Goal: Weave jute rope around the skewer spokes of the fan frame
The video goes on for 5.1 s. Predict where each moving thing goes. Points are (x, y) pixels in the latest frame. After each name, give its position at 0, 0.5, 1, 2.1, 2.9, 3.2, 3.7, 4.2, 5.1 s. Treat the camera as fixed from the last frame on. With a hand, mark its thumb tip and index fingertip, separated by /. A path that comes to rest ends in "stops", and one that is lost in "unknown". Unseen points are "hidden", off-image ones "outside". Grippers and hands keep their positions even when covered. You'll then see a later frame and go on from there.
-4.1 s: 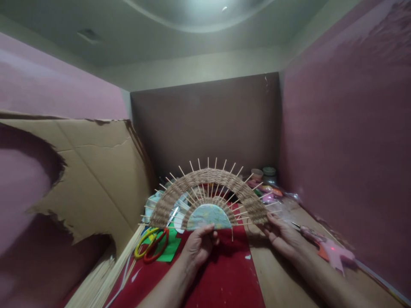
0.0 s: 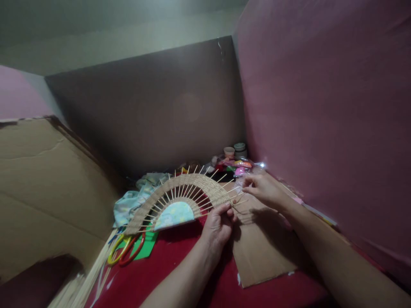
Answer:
thin jute rope strand: (239, 189) (237, 197) (236, 194) (239, 184) (239, 182) (237, 192) (233, 192) (229, 186) (220, 175)
left hand: (232, 204)/(229, 203) (230, 205)/(233, 201) (230, 207)/(229, 205) (238, 215)/(238, 213) (238, 216)/(239, 213) (238, 214)/(239, 210) (237, 212)/(239, 209) (240, 217)/(245, 213) (242, 219)/(246, 215)
right hand: (245, 188)/(245, 191) (233, 198)/(238, 201) (237, 194)/(239, 197) (240, 179)/(238, 180) (239, 176)/(241, 174) (235, 189)/(234, 185) (230, 192)/(232, 194) (228, 186)/(229, 187) (226, 175)/(227, 168)

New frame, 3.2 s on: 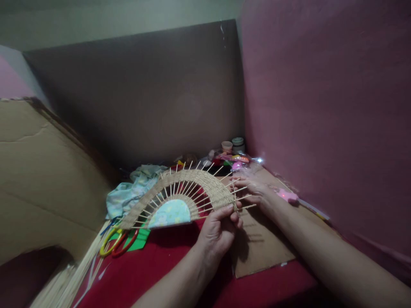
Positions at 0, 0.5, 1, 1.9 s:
thin jute rope strand: (234, 187) (230, 186) (226, 180) (218, 169)
right hand: (232, 184)/(231, 179) (227, 185)/(228, 188) (225, 180)/(226, 181) (223, 169)/(224, 162)

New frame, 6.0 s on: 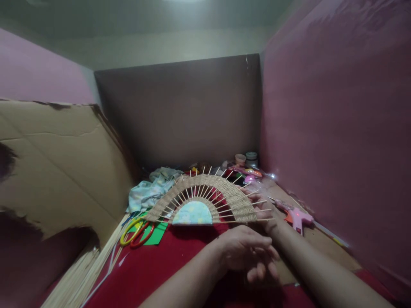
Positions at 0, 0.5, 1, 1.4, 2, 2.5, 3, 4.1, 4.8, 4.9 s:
woven semicircular fan frame with skewer spokes: (195, 198) (194, 198) (197, 196) (201, 200) (199, 213) (201, 227) (212, 218) (217, 226) (209, 221) (209, 222)
thin jute rope strand: hidden hidden hidden hidden hidden hidden (231, 191) (232, 183) (241, 174) (243, 175)
left hand: (268, 235)/(277, 254) (196, 173)/(195, 169) (196, 167)/(193, 158) (180, 163)/(179, 152) (174, 177)/(176, 161) (180, 166)/(188, 160) (233, 200)/(234, 201) (230, 177)/(224, 181) (244, 170)/(234, 173) (247, 171)/(237, 175)

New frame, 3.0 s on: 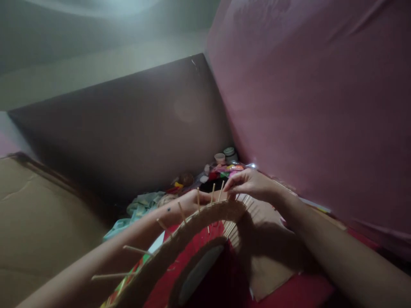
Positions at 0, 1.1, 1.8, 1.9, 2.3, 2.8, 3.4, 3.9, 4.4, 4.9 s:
woven semicircular fan frame with skewer spokes: (198, 243) (206, 250) (196, 248) (196, 249) (196, 248) (191, 252) (190, 253) (187, 255) stops
thin jute rope strand: (213, 202) (209, 195) (214, 183) (215, 185) (192, 203) (174, 214) (183, 200) (169, 202) (168, 215) (159, 236)
left hand: (217, 211)/(220, 211) (203, 190)/(200, 196) (214, 179)/(206, 185) (217, 180)/(210, 186) (184, 202)/(186, 208) (165, 215)/(167, 220) (178, 201)/(170, 205) (159, 204)/(158, 204) (151, 224)/(164, 218) (138, 258)/(161, 234)
right hand: (227, 194)/(224, 194) (226, 207)/(213, 204) (213, 198)/(219, 210) (212, 198)/(220, 211) (213, 198)/(212, 207) (212, 199)/(214, 208) (212, 199)/(213, 208) (211, 198)/(214, 208) (211, 198)/(213, 208) (208, 196)/(211, 205)

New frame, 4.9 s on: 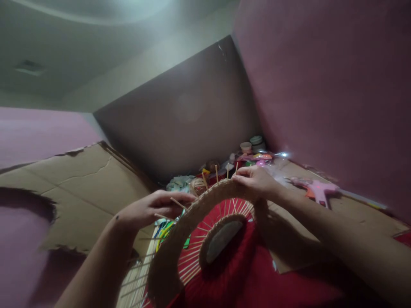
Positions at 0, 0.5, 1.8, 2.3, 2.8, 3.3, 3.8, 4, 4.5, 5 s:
woven semicircular fan frame with skewer spokes: (216, 222) (214, 223) (205, 236) (206, 237) (208, 224) (215, 202) (213, 205) (212, 204) (214, 210) (214, 211)
thin jute rope strand: (195, 201) (188, 203) (175, 199) (172, 229) (173, 223) (177, 193) (172, 201) (175, 205) (179, 213) (174, 216)
left hand: (181, 212)/(196, 201) (182, 203)/(192, 204) (167, 192)/(163, 198) (163, 232)/(169, 232) (165, 228)/(174, 223) (173, 192)/(177, 193) (167, 208)/(169, 210) (170, 210)/(176, 210) (173, 221)/(179, 215) (163, 226)/(171, 221)
right hand: (233, 177)/(236, 185) (235, 176)/(235, 177) (200, 201)/(195, 204) (199, 202)/(195, 203) (196, 191)/(198, 194) (206, 175)/(208, 177) (204, 177)/(206, 180) (204, 179)/(207, 181) stops

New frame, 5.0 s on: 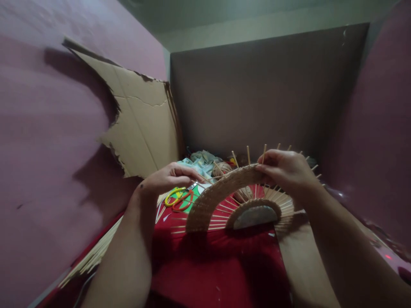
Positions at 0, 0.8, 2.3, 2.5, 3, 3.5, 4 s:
woven semicircular fan frame with skewer spokes: (249, 201) (252, 199) (253, 200) (252, 201) (255, 195) (253, 194) (256, 182)
left hand: (195, 183)/(203, 183) (199, 182)/(200, 183) (194, 189)/(207, 185) (197, 199)/(210, 188) (205, 186)/(207, 187) (209, 186)/(209, 188) (201, 178)/(202, 173)

